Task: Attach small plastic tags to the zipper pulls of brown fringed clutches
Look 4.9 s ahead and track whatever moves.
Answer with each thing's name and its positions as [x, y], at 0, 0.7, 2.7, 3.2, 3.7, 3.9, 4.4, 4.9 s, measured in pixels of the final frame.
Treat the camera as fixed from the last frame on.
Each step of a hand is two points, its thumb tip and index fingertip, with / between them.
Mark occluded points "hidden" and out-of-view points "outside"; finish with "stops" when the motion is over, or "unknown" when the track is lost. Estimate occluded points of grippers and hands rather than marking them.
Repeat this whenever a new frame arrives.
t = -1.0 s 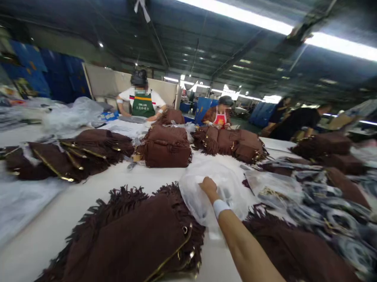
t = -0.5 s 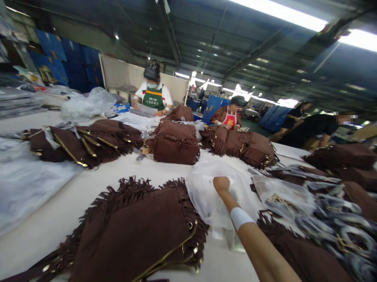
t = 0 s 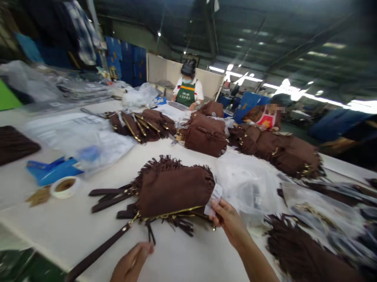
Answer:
small clear plastic sleeve: [214, 200] outside outside outside outside outside [104, 276] [111, 266]
right hand: [214, 201]/[213, 208] [149, 237]/[152, 238] [133, 281]/outside [140, 250]/[146, 258] [131, 234]/[135, 239] [129, 231]/[131, 229] [131, 231]/[133, 233] [131, 227]/[132, 233]

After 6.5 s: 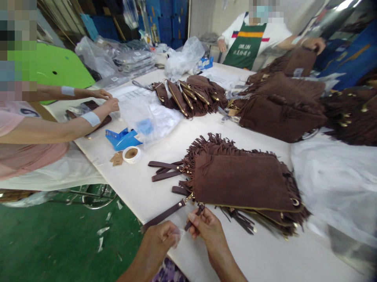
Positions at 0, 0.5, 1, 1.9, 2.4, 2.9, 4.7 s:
small clear plastic sleeve: [178, 236] [180, 238] [183, 239] [195, 230] [192, 228] [193, 227] [198, 234]
left hand: [177, 236]/[177, 243] [182, 233]/[181, 248] [183, 231]/[184, 246] [198, 223]/[197, 232] [193, 222]/[194, 233] [196, 212]/[201, 224] [204, 212]/[202, 216]
right hand: [191, 214]/[193, 216] [191, 213]/[193, 216] [192, 213]/[194, 218] [200, 209]/[200, 218] [199, 206]/[199, 215] [202, 207]/[201, 220] [208, 215]/[203, 215]

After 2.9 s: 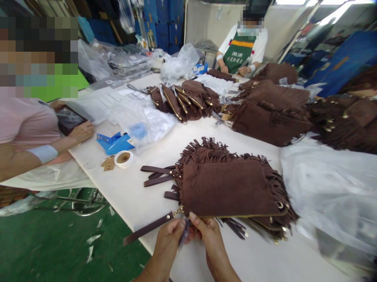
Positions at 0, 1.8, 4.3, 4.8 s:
small clear plastic sleeve: [184, 233] [189, 241] hidden hidden
left hand: [187, 218]/[193, 231] [195, 218]/[194, 222] unknown
right hand: [193, 212]/[192, 226] [199, 221]/[195, 221] unknown

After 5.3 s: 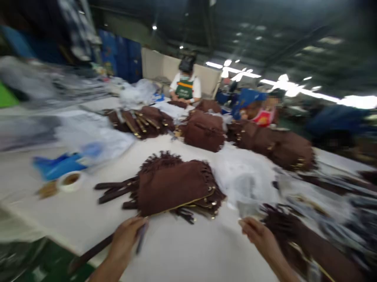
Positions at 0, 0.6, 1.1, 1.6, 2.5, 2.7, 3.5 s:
brown fringed clutch with wrist strap: [174, 186] [166, 189] stops
small clear plastic sleeve: [141, 237] [131, 248] [131, 247] [135, 248] [133, 250] [134, 250] [137, 247]
tiny fastening tie: [240, 221] [135, 226] [133, 227] [134, 222] [135, 224] [135, 223] [137, 227]
left hand: [147, 223]/[144, 226] [136, 226]/[137, 230] [136, 228]/[137, 229] [137, 221]/[138, 233] [135, 223]/[138, 229] [135, 224]/[138, 229] [137, 227]/[139, 231]
right hand: [235, 222]/[240, 231] [143, 224]/[136, 231] [143, 225]/[134, 231] [143, 223]/[139, 228] [146, 223]/[140, 219] [147, 222]/[140, 220] [145, 226]/[143, 228]

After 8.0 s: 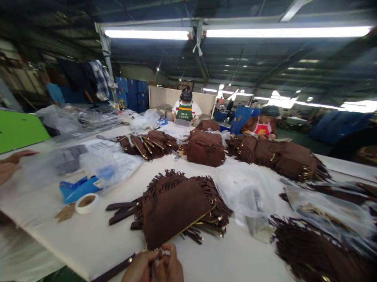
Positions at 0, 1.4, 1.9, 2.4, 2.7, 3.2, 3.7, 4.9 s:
brown fringed clutch with wrist strap: [174, 211] [175, 201] [179, 199] stops
small clear plastic sleeve: [155, 268] [158, 254] stops
long clear plastic sleeve: hidden [241, 219] [241, 219] [241, 219] [241, 219] [241, 219] [242, 226] [206, 267]
left hand: [165, 249]/[161, 250] [140, 249]/[141, 241] [162, 248]/[163, 237] [192, 269]/[197, 267] [206, 270]/[210, 275] [233, 250]/[237, 248] [239, 235]/[242, 229] [200, 275]/[196, 272]
right hand: [159, 258]/[161, 247] [243, 225]/[242, 225] [245, 227]/[243, 227] [246, 242]/[244, 237] [246, 234]/[242, 231] [249, 231]/[248, 233] [253, 232]/[248, 228] [225, 257]/[220, 256]

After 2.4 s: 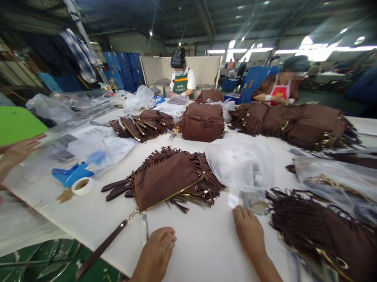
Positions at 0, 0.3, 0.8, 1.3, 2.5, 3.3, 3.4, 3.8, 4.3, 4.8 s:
long clear plastic sleeve: [233, 198] [233, 198] [233, 198] [234, 202] [176, 249] outside outside outside outside outside
left hand: [171, 245]/[177, 243] [185, 247]/[190, 250] [218, 227]/[223, 225] [230, 211]/[234, 205] [168, 257]/[166, 252] unknown
right hand: [237, 217]/[235, 213] [238, 210]/[234, 207] [241, 207]/[241, 209] [245, 208]/[241, 204] [196, 240]/[195, 238] [104, 274]/outside outside outside [90, 262]/[84, 263] [83, 257]/[82, 259]

